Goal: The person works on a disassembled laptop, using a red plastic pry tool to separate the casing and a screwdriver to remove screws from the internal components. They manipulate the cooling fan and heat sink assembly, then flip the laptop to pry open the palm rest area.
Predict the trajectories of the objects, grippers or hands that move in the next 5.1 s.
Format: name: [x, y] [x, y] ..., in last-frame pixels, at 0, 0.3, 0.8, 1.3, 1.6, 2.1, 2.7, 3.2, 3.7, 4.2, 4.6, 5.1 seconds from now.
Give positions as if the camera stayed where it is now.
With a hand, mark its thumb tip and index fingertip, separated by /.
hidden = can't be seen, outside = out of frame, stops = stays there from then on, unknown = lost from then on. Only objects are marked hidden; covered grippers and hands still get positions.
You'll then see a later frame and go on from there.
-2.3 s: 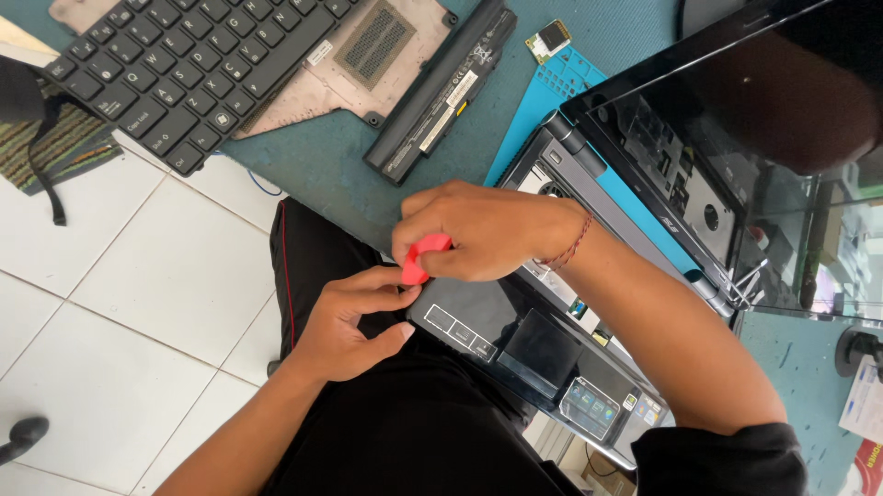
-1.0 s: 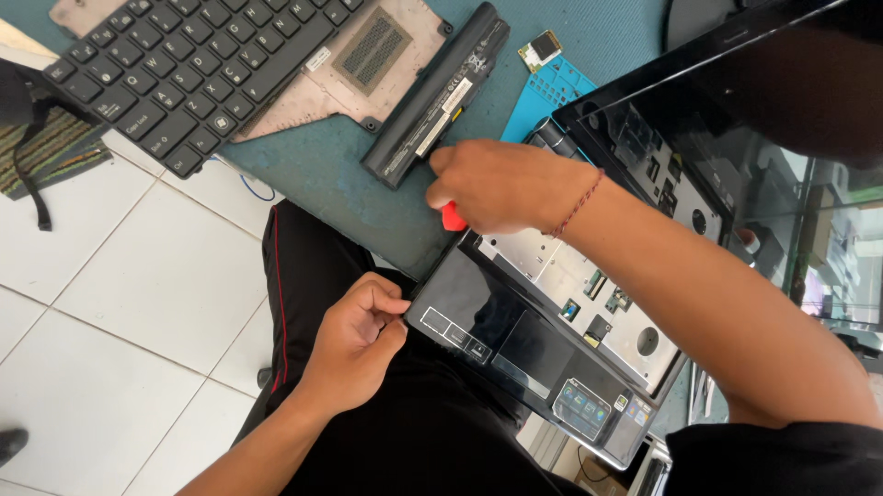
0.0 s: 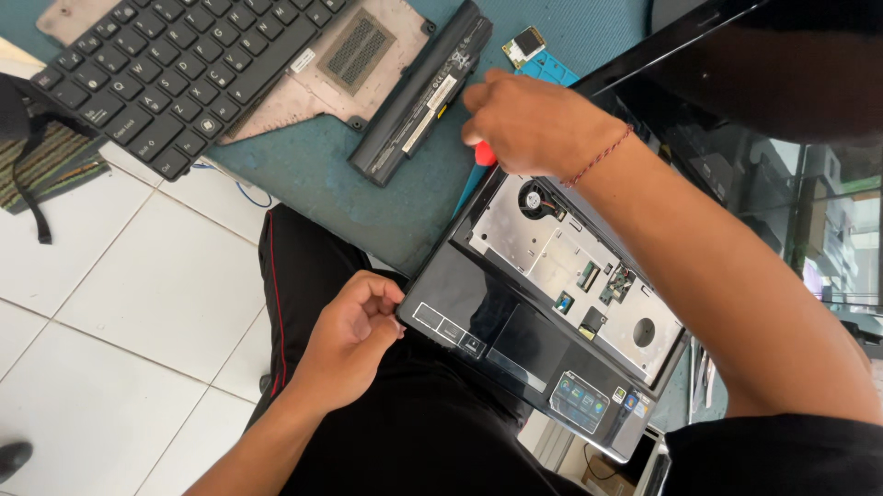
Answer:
red plastic pry tool: [486, 153] [486, 148] [487, 139] [487, 130] [473, 148] [477, 157] [469, 160] [473, 186] [467, 189] [453, 212] [465, 183] [457, 181]
black ASUS laptop: [579, 266] [579, 267] [591, 272] [602, 275] [599, 278] [590, 282] [586, 276] [596, 272] stops
left hand: [394, 325]/[402, 306] [394, 319]/[403, 309] [392, 323]/[405, 311] [425, 344]/[407, 307] [441, 347]/[409, 304] [487, 296]/[412, 284] [489, 204]/[447, 200] [494, 199]/[450, 206] [480, 293]/[435, 242] [471, 278]/[428, 234] [469, 276]/[440, 234] [459, 270]/[445, 235]
right hand: [512, 140]/[480, 148] [499, 124]/[511, 137] [505, 117]/[508, 128] [512, 113]/[511, 126] [490, 122]/[487, 135] [485, 136]/[498, 146] [494, 134]/[499, 156] [489, 161]/[470, 195] [459, 193]/[448, 207] [444, 227]/[446, 235] [456, 201]/[463, 209] [453, 195]/[466, 199]

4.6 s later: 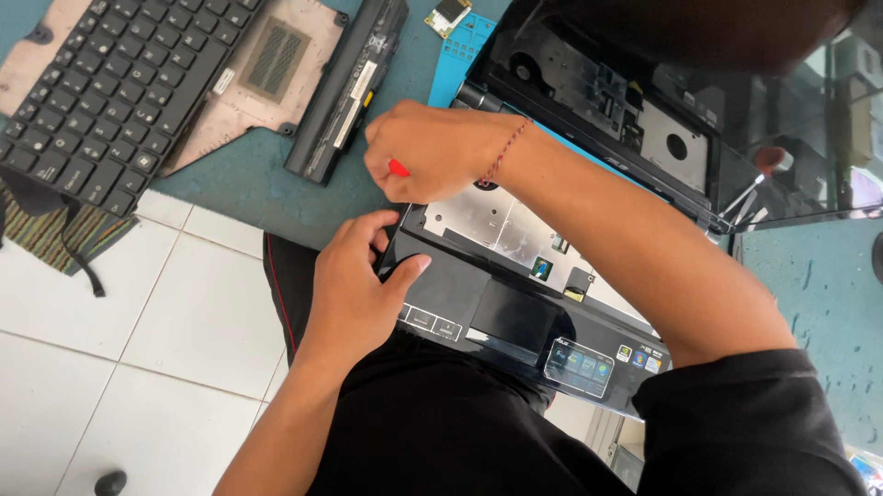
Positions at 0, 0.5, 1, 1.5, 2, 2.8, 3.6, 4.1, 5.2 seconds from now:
red plastic pry tool: [397, 168] [393, 167] [412, 142] [410, 159] [397, 178] [715, 363] [631, 381] [580, 365] [766, 420]
left hand: [422, 259]/[391, 223] [411, 254]/[395, 223] [415, 248]/[395, 225] [410, 248]/[396, 227] [419, 245]/[392, 231] [439, 236]/[385, 230] [469, 314]/[428, 231] [486, 372]/[541, 298] [482, 364]/[512, 310]
right hand: [392, 188]/[403, 194] [392, 183]/[407, 183] [412, 152]/[434, 170] [413, 156]/[414, 175] [396, 195]/[398, 208] [667, 338]/[694, 333] [571, 388]/[614, 313] [536, 396]/[582, 292] [739, 403]/[731, 394]

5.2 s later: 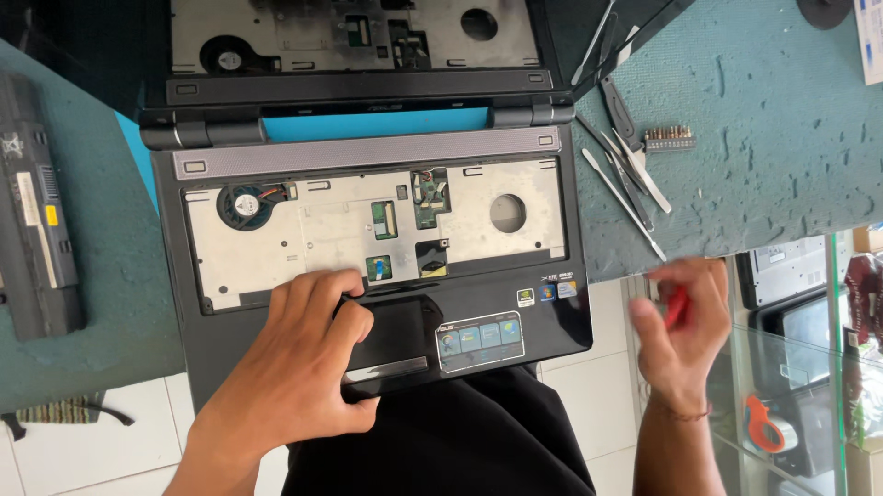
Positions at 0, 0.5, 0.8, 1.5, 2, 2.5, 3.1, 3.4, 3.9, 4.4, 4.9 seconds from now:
red plastic pry tool: [676, 307] [653, 272] [610, 224] stops
left hand: [364, 396]/[351, 338] [369, 392]/[359, 332] [373, 391]/[366, 330] [387, 392]/[389, 294] [427, 335]/[394, 255] [431, 321]/[398, 252] [405, 289]/[368, 240] [406, 285]/[368, 234] [401, 418]/[398, 303] [399, 385]/[392, 319] [403, 383]/[380, 329]
right hand: [639, 304]/[644, 284] [638, 288]/[651, 232] [609, 226]/[626, 203] [441, 273]/[431, 255] [444, 275]/[430, 273] [448, 285]/[434, 277] [453, 296]/[458, 255] [447, 304]/[455, 261] [431, 369]/[423, 279] [456, 367]/[421, 282] [445, 376]/[444, 304]

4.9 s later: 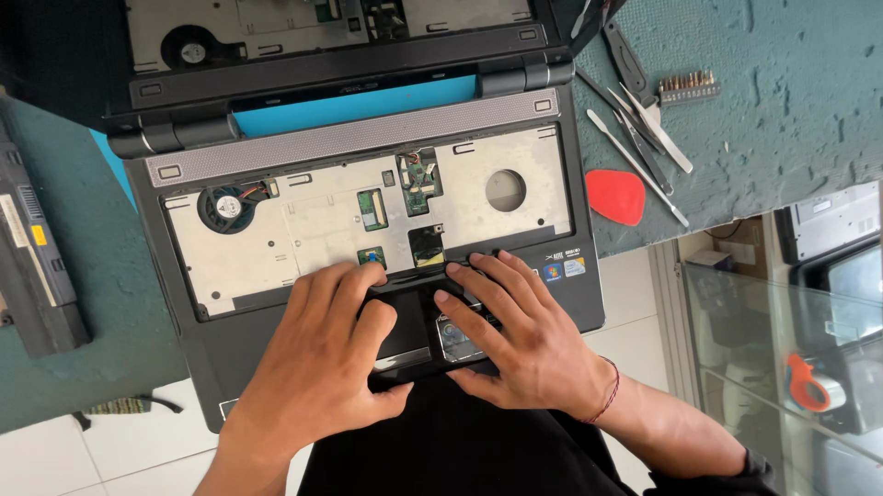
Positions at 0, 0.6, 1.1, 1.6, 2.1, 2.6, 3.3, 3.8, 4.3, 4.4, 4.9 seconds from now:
black ASUS laptop: [366, 212] [366, 212] [366, 212] [373, 212] [373, 212] [376, 218] [390, 230] [389, 239] [384, 230] [384, 235] [379, 201]
left hand: [407, 377]/[374, 327] [403, 379]/[375, 329] [403, 377]/[377, 329] [413, 380]/[380, 324] [406, 394]/[379, 332] [413, 396]/[397, 354] [422, 390]/[415, 385] [419, 395]/[416, 405] [414, 403]/[408, 349] [432, 351]/[386, 265] [383, 132]/[354, 108]
right hand: [445, 371]/[438, 297] [447, 374]/[439, 296] [450, 365]/[442, 295] [467, 369]/[478, 369] [493, 368]/[492, 384] [495, 382]/[494, 388] [501, 381]/[498, 388] [501, 383]/[500, 388] [497, 370]/[497, 382] stops

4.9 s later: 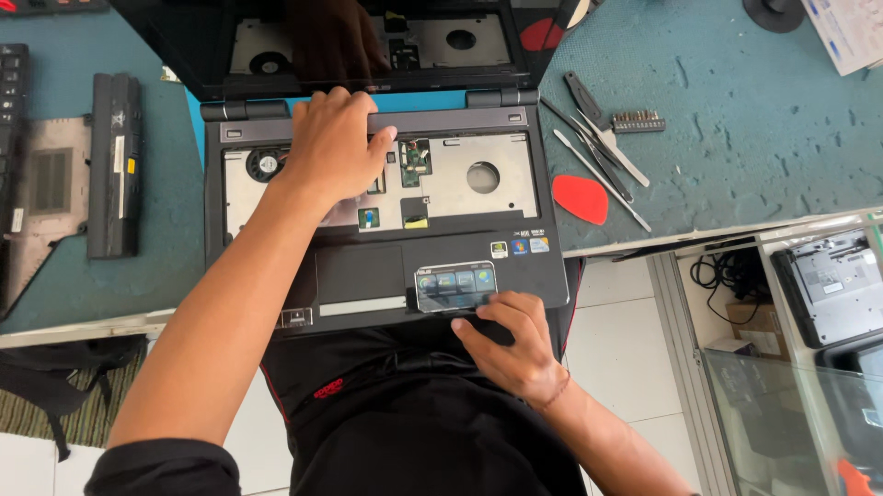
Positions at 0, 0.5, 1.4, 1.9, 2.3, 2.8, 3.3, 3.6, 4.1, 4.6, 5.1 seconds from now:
black ASUS laptop: [379, 179] [376, 180] [377, 179] [379, 175] [373, 166] [316, 127] [340, 228] [356, 286] [374, 288] [367, 261] [376, 236]
left hand: [390, 129]/[372, 115] [397, 138]/[370, 121] [325, 134]/[322, 129] [236, 108]/[196, 119] [225, 99]/[175, 106] [13, 36]/outside outside outside [69, 338]/[58, 335] [165, 359]/[173, 364] [217, 314]/[219, 334]
right hand: [461, 322]/[459, 325] [463, 313]/[459, 315] [540, 174]/[556, 152] [499, 104]/[528, 107] [500, 96]/[536, 95] outside outside [711, 25]/outside [644, 240]/[707, 179] [578, 312]/[641, 272] [557, 298]/[572, 290]

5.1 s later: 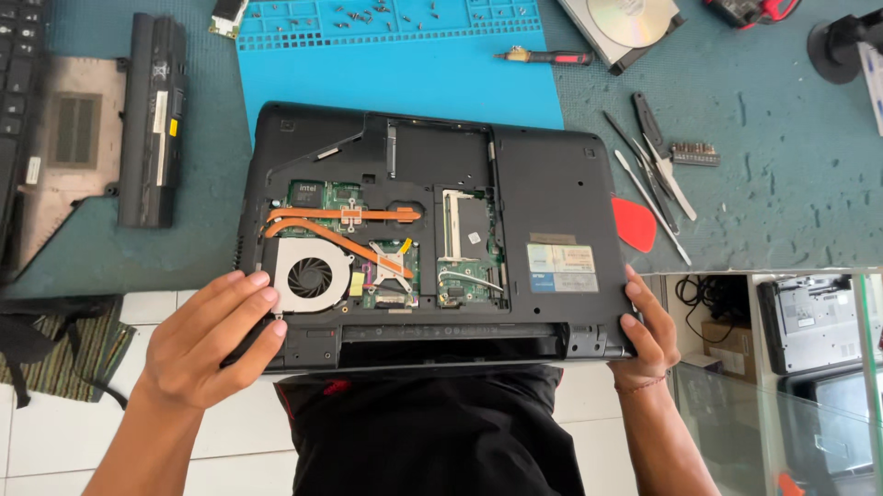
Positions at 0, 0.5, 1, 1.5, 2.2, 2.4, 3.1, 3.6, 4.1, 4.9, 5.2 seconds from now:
black ASUS laptop: [435, 237] [426, 218] [429, 214] [417, 203] [424, 190] [428, 184] [434, 179] stops
left hand: [274, 304]/[281, 328] [278, 296]/[289, 308] [287, 294]/[295, 293] [286, 309]/[261, 260] [313, 284]/[290, 264] [326, 285]/[304, 255] [337, 285]/[314, 231] [339, 285]/[316, 231] [385, 278]/[361, 238] [354, 224]/[344, 190] [338, 207]/[346, 191]
right hand: [606, 323]/[628, 320] [602, 306]/[606, 296] [640, 282]/[609, 289] [443, 306]/[439, 272] [435, 266]/[436, 255] [440, 259]/[441, 251] [448, 260]/[450, 247] [424, 254]/[423, 245] stops

